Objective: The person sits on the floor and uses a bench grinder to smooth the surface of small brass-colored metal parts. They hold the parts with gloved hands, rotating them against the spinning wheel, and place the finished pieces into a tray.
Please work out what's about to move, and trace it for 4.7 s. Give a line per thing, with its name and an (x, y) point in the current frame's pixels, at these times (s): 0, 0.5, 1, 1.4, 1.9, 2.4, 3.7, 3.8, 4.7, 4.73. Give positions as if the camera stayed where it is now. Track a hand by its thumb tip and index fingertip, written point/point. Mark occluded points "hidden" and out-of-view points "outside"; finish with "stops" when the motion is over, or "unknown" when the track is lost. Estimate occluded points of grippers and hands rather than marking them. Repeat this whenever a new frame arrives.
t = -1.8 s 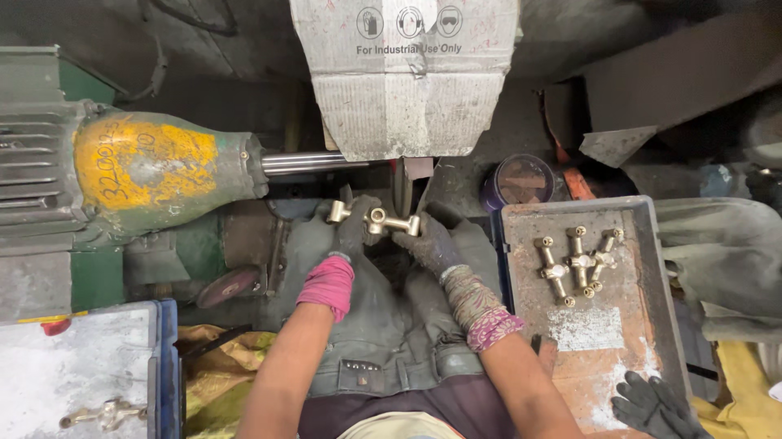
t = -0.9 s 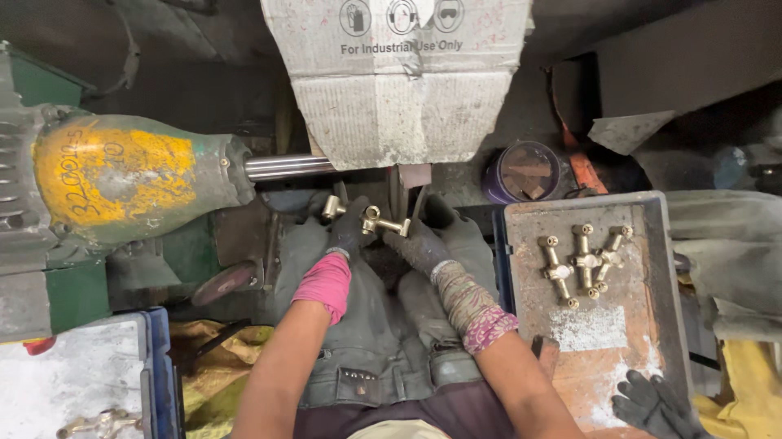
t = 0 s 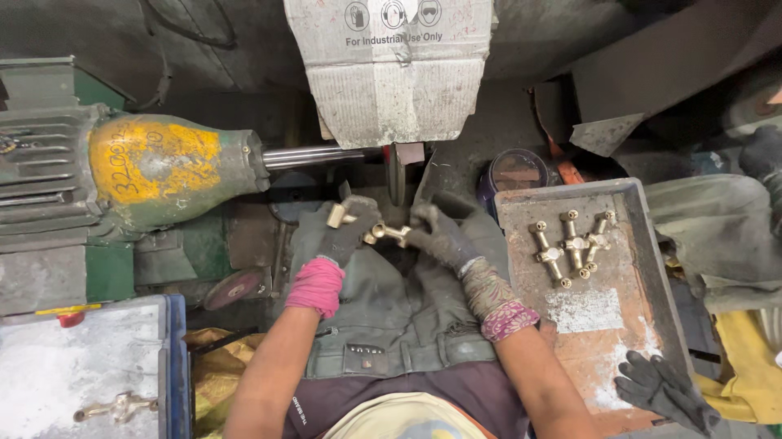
brass cross-shaped fitting: (370, 228) (396, 260) (437, 210) (425, 214) (427, 211) (429, 216) (429, 207) (429, 209) (426, 203) (426, 203)
left hand: (371, 215)/(356, 208) (402, 238)/(387, 227) (382, 208)/(391, 210) (376, 195)/(389, 203) (382, 201)/(392, 212) (387, 211)/(406, 223) (382, 194)/(393, 198) (382, 196)/(394, 203) (380, 196)/(398, 210) (380, 196)/(398, 210)
right hand: (409, 237)/(413, 215) (384, 254)/(378, 243) (449, 193)/(428, 191) (438, 193)/(419, 198) (433, 186)/(422, 197) (433, 195)/(427, 208) (431, 190)/(420, 184) (430, 191)/(422, 184) (430, 182)/(421, 189) (430, 182)/(420, 189)

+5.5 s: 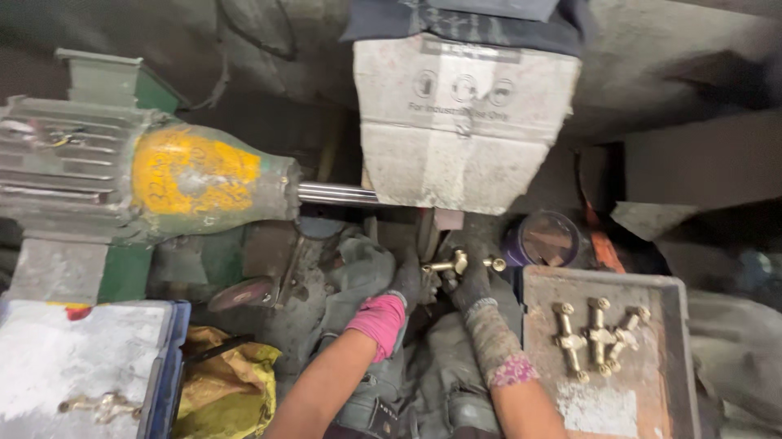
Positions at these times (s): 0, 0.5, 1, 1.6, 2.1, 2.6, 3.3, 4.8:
left hand: (416, 245)/(442, 273) (404, 242)/(417, 269) (408, 241)/(420, 251) (410, 248)/(425, 270) (427, 267)/(417, 251) (417, 252)/(423, 258) (410, 245)/(423, 255) (409, 247)/(423, 270)
right hand: (473, 240)/(459, 250) (465, 262)/(453, 256) (461, 264)/(457, 254) (463, 245)/(453, 244) (475, 250)/(459, 255) (469, 257)/(456, 246) (462, 257)/(455, 252) (458, 254)/(454, 254)

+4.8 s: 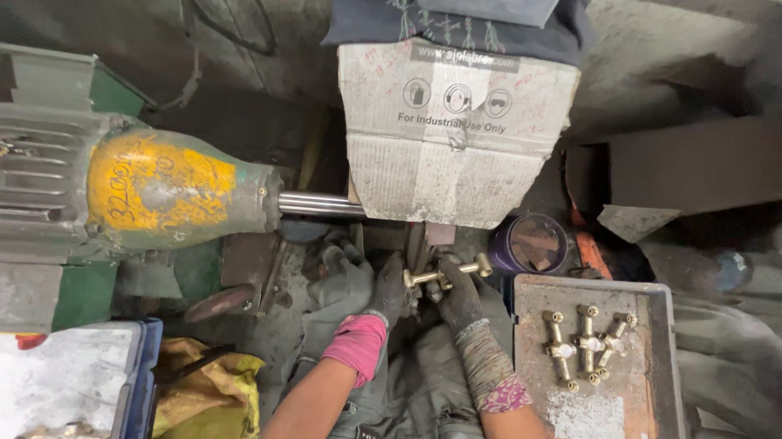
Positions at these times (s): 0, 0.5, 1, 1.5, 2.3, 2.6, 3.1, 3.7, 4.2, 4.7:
brass cross-shaped fitting: (446, 273) (445, 278) (456, 276) (444, 278) (442, 282) (440, 286) (443, 279) (464, 377) (453, 397) (452, 397)
left hand: (396, 255)/(410, 278) (398, 264)/(415, 289) (400, 255)/(422, 284) (390, 253)/(394, 239) (395, 265)/(410, 291) (394, 272)/(409, 289) (393, 252)/(413, 264) (394, 327)/(415, 304) (392, 338)/(413, 314) (397, 358)/(421, 341)
right hand: (446, 262)/(442, 262) (446, 261)/(445, 267) (459, 261)/(452, 260) (444, 280)/(441, 266) (440, 269)/(440, 273) (441, 273)/(436, 273) (444, 267)/(436, 266) (444, 384)/(453, 356) (436, 415)/(451, 379) (431, 419)/(439, 377)

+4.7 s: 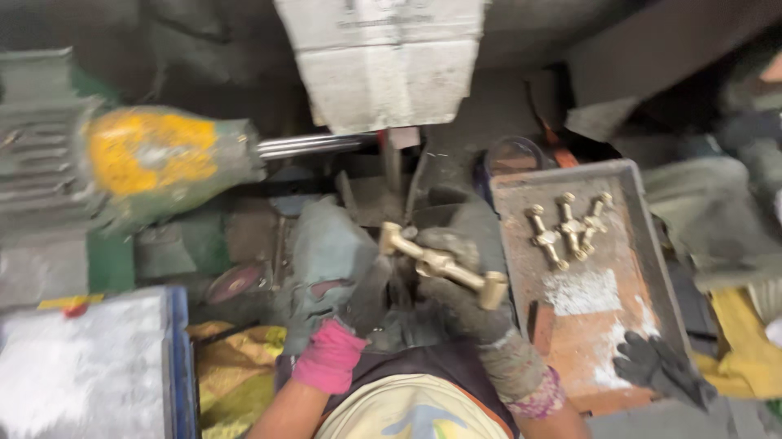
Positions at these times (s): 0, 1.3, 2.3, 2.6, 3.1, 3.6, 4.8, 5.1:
brass cross-shaped fitting: (437, 263) (344, 222) (341, 222) (345, 220) (360, 212) (365, 195) stops
reddish-brown polishing compound bar: (541, 328) (505, 245) (397, 219) (499, 244) hidden hidden (538, 311) (538, 311)
left hand: (387, 251)/(408, 239) (342, 218)/(350, 218) (342, 215)/(350, 214) (346, 213)/(354, 212) (359, 212)/(361, 219) (372, 186)/(374, 198) (364, 184)/(366, 202) (368, 188)/(367, 211)
right hand: (424, 286)/(423, 250) (505, 242)/(508, 227) (393, 201)/(391, 193) (516, 223)/(510, 206) (507, 233)/(524, 224) (378, 208)/(384, 205) (381, 202)/(387, 201) (383, 205)/(392, 204)

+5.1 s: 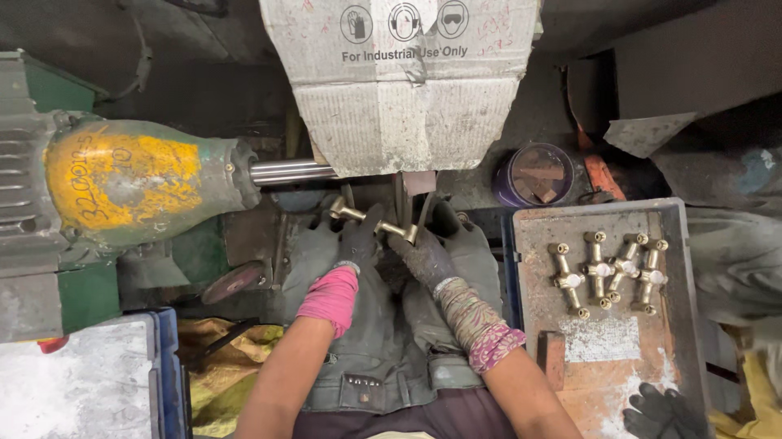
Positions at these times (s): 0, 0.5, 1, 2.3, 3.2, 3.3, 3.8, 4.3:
brass cross-shaped fitting: (374, 222) (369, 228) (374, 246) (374, 226) (375, 226) (375, 224) (369, 222) (380, 238)
left hand: (377, 210)/(375, 232) (369, 208)/(376, 232) (358, 223)/(376, 235) (375, 208)/(378, 218) (390, 228)/(383, 210) (388, 221)/(382, 210) (377, 203)/(377, 224) (396, 244)/(384, 211)
right hand: (393, 240)/(403, 233) (386, 237)/(400, 241) (383, 271)/(400, 255) (394, 247)/(408, 235) (393, 250)/(411, 237) (393, 250)/(410, 236) (390, 246)/(402, 238) (405, 258)/(418, 228)

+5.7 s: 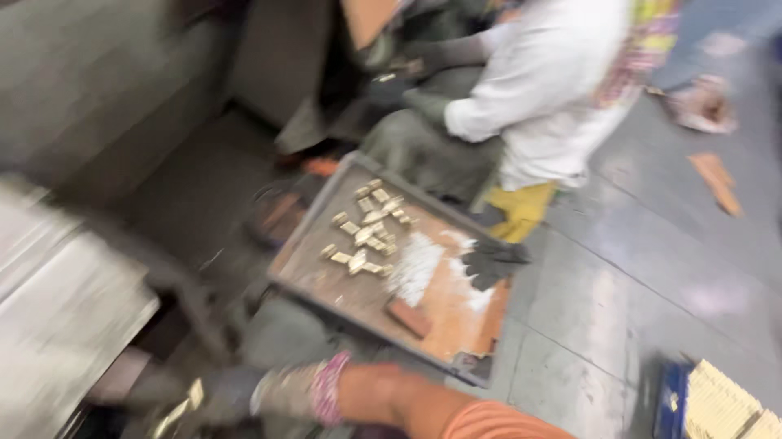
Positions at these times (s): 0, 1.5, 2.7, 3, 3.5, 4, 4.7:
brass cross-shaped fitting: (178, 412) outside (154, 419) (161, 415) (149, 415) (153, 424) (179, 417)
left hand: (181, 360)/(201, 362) (128, 426)/(159, 401) (158, 408)/(169, 408) (147, 404)/(166, 397) (147, 410)/(156, 406) (145, 413)/(167, 403) (160, 399)/(175, 386)
right hand: (176, 431)/(168, 438) outside (193, 423)/(208, 394) (196, 423)/(211, 396) (186, 421)/(203, 389) (192, 428)/(200, 404) (202, 416)/(185, 405)

